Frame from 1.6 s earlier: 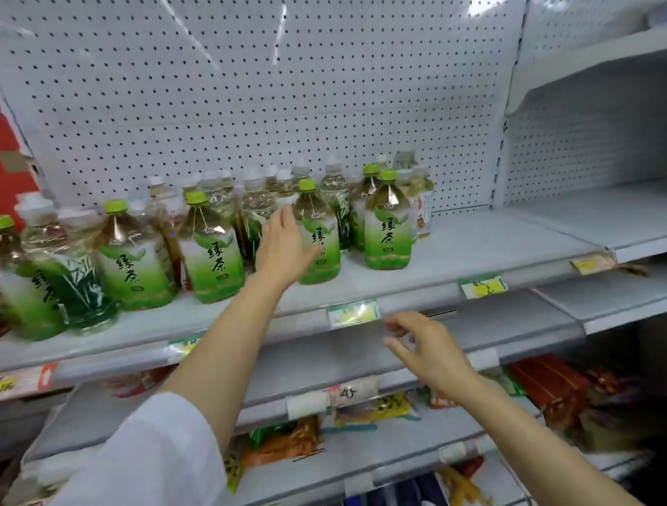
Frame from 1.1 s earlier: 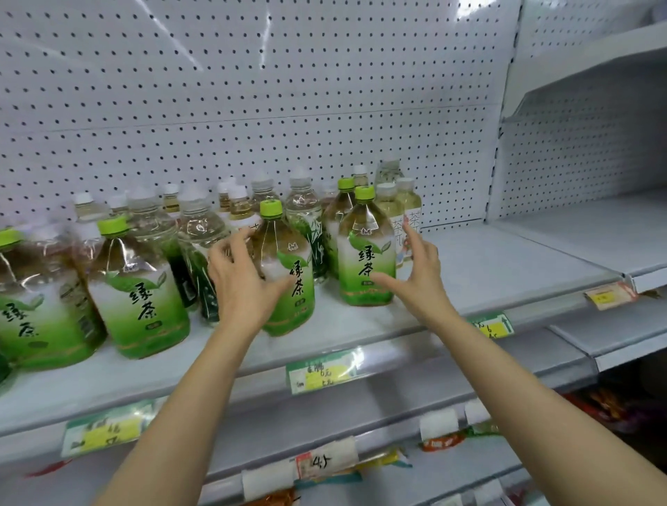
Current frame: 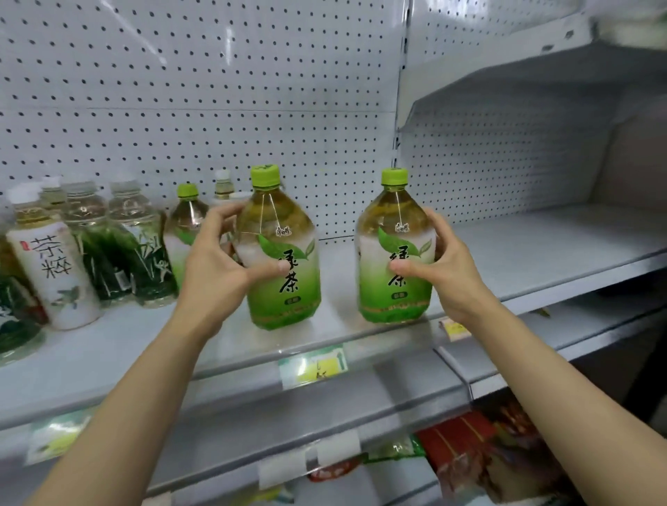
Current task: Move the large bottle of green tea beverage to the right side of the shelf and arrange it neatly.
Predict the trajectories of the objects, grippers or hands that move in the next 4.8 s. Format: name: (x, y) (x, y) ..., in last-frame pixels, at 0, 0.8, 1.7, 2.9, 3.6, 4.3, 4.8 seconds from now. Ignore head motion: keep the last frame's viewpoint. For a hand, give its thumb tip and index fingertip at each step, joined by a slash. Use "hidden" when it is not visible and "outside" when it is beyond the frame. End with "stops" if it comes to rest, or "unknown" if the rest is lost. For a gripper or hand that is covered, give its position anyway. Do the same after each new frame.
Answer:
large green tea bottle: (277, 254) (381, 222) (382, 217) (375, 215) stops
large green tea bottle: (395, 252) (455, 217) (425, 211) (423, 196) stops
large green tea bottle: (188, 238) (188, 238) (188, 238) (188, 238) (188, 238) (167, 267) (196, 280)
left hand: (290, 265)/(254, 202) (396, 222)/(369, 191) (388, 221)/(363, 189) (291, 257)/(286, 223) (19, 307)/(5, 269) outside outside
right hand: (390, 272)/(407, 213) (450, 229)/(462, 191) (427, 217)/(424, 188) (328, 243)/(331, 215) (166, 246)/(195, 175) (126, 274)/(153, 214) (168, 268)/(204, 219)

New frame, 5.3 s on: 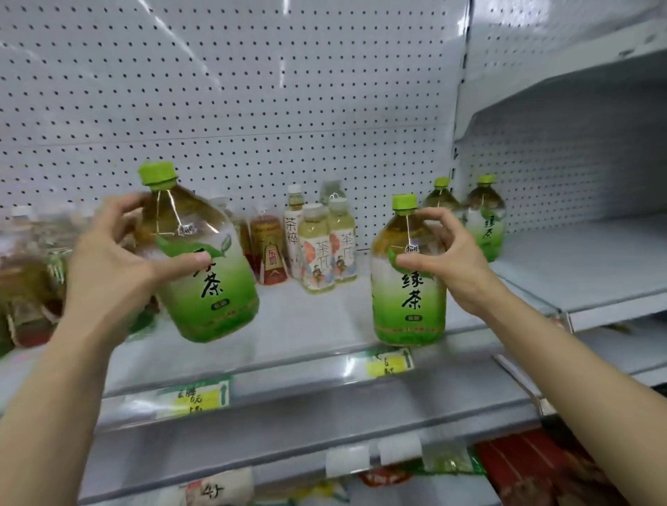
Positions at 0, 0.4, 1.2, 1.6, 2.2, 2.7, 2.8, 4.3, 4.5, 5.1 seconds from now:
large green tea bottle: (198, 261) (378, 240) (453, 237) (447, 238) (450, 236) stops
large green tea bottle: (409, 276) (492, 271) (517, 233) (500, 236) (495, 233) (495, 224) stops
left hand: (216, 260)/(164, 193) (398, 241)/(366, 186) (478, 234)/(447, 199) (458, 245)/(427, 212) (459, 249)/(431, 223) (419, 277)/(412, 256) (398, 288)/(392, 265) outside outside outside
right hand: (393, 262)/(411, 215) (490, 256)/(499, 210) (515, 220)/(525, 187) (503, 248)/(512, 195) (502, 241)/(516, 207) (483, 257)/(479, 240) (461, 268)/(457, 249) outside outside outside

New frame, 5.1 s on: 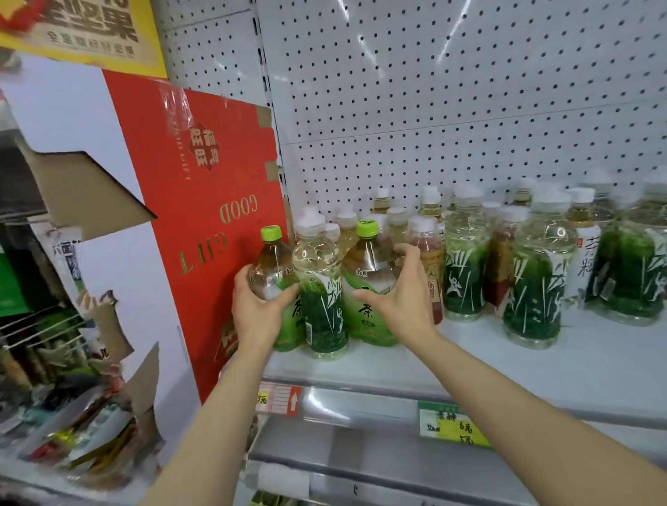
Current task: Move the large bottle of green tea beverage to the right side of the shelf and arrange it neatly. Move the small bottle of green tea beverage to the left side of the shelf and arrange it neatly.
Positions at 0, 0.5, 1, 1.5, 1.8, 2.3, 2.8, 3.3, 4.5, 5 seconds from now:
large green tea bottle: (275, 290) (237, 302) (472, 341) outside outside outside outside outside outside outside
large green tea bottle: (371, 287) (427, 302) (643, 359) outside outside outside outside outside outside outside
left hand: (298, 286)/(256, 263) (258, 287)/(196, 252) (478, 322)/(419, 266) outside outside outside outside outside outside/(636, 207) outside/(626, 208)
right hand: (348, 289)/(393, 247) (411, 286)/(458, 246) (655, 351)/outside outside unknown

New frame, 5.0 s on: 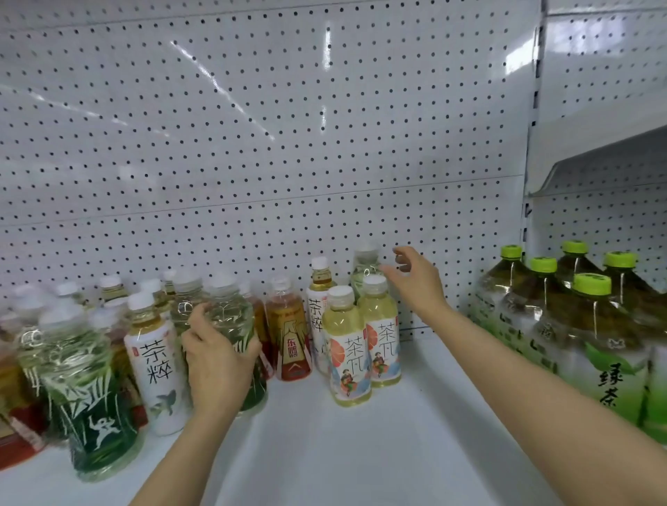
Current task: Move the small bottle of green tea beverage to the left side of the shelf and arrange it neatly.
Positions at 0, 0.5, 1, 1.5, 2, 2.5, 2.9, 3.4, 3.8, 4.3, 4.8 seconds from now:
small green bottle with white cap: (235, 344) (245, 349) (241, 351) outside hidden outside outside outside outside hidden hidden
small green bottle with white cap: (366, 269) (375, 269) (444, 257) (295, 356) outside outside outside outside outside outside outside
left hand: (259, 338)/(205, 304) (269, 337)/(215, 307) (248, 314)/(185, 290) (28, 378)/outside outside outside outside outside outside outside outside
right hand: (381, 263)/(394, 250) (364, 277)/(367, 258) (428, 206)/(441, 187) (281, 247)/(294, 238) outside/(51, 321) outside outside outside outside outside outside

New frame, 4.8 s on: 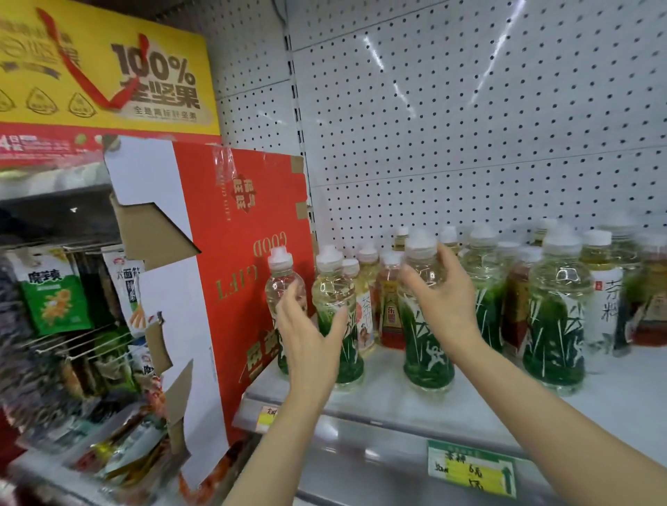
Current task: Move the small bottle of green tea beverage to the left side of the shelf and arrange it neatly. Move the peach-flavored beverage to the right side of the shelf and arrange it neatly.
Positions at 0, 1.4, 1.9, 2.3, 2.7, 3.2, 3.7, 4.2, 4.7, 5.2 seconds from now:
small green bottle with white cap: (426, 315) (476, 324) (473, 319) stops
small green bottle with white cap: (337, 318) (413, 319) (430, 324) stops
peach tea bottle with white label: (360, 310) (360, 310) (354, 310) (346, 302) (374, 340) (419, 367) (519, 398) outside outside outside
peach tea bottle with white label: (368, 273) (368, 273) (368, 273) (368, 273) (368, 273) (357, 281) (331, 204) outside outside outside
left hand: (344, 306)/(298, 280) (435, 316)/(397, 273) (363, 270)/(349, 252) (353, 235)/(359, 229) (355, 233)/(355, 241) (361, 244)/(358, 242) (310, 127)/(305, 122) outside outside outside
right hand: (396, 262)/(425, 235) (448, 274)/(480, 254) (449, 283)/(498, 246) (348, 332)/(368, 288) (353, 352)/(387, 309) (398, 395)/(438, 334) (495, 423)/(534, 361) outside outside outside

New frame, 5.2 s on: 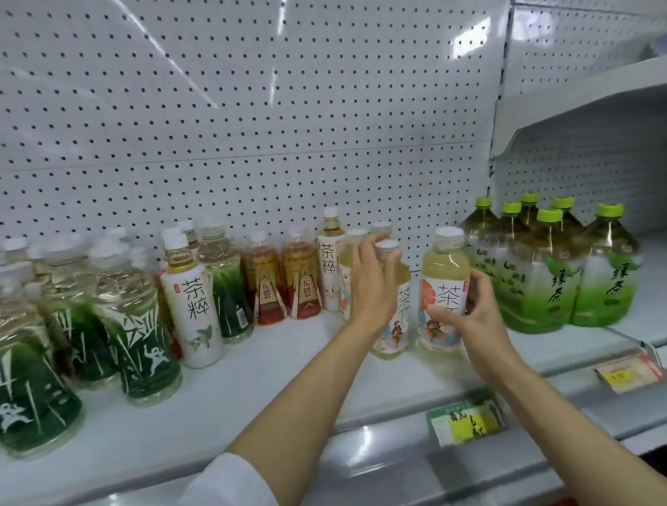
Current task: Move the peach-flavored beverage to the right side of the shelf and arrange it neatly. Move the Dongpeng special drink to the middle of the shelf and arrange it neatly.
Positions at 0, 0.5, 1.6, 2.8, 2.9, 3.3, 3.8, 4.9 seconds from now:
small green bottle with white cap: (135, 326) (135, 326) (135, 326) (135, 326) (135, 326) (135, 326) (63, 310) outside
small green bottle with white cap: (225, 284) (225, 284) (225, 284) (225, 284) (225, 284) (225, 284) (227, 254) outside
peach tea bottle with white label: (444, 292) (433, 290) (428, 283) (428, 283) (428, 283) (428, 283) hidden hidden
peach tea bottle with white label: (389, 300) (395, 296) (376, 282) (376, 282) (376, 282) (376, 282) hidden hidden
gold and red Dongpeng bottle: (265, 282) (265, 282) (253, 307) (231, 327) stops
gold and red Dongpeng bottle: (301, 276) (301, 276) (304, 281) (288, 316) stops
left hand: (396, 247)/(386, 233) (389, 243)/(383, 237) (268, 265)/(252, 239) (244, 263)/(233, 249) (216, 249)/(204, 219) (144, 255)/(99, 237) (12, 212)/(0, 197) unknown
right hand: (426, 311)/(453, 268) (419, 309)/(437, 267) (280, 239)/(290, 222) (252, 258)/(262, 245) (252, 255)/(266, 244) (206, 220)/(226, 207) (221, 205)/(228, 216) outside

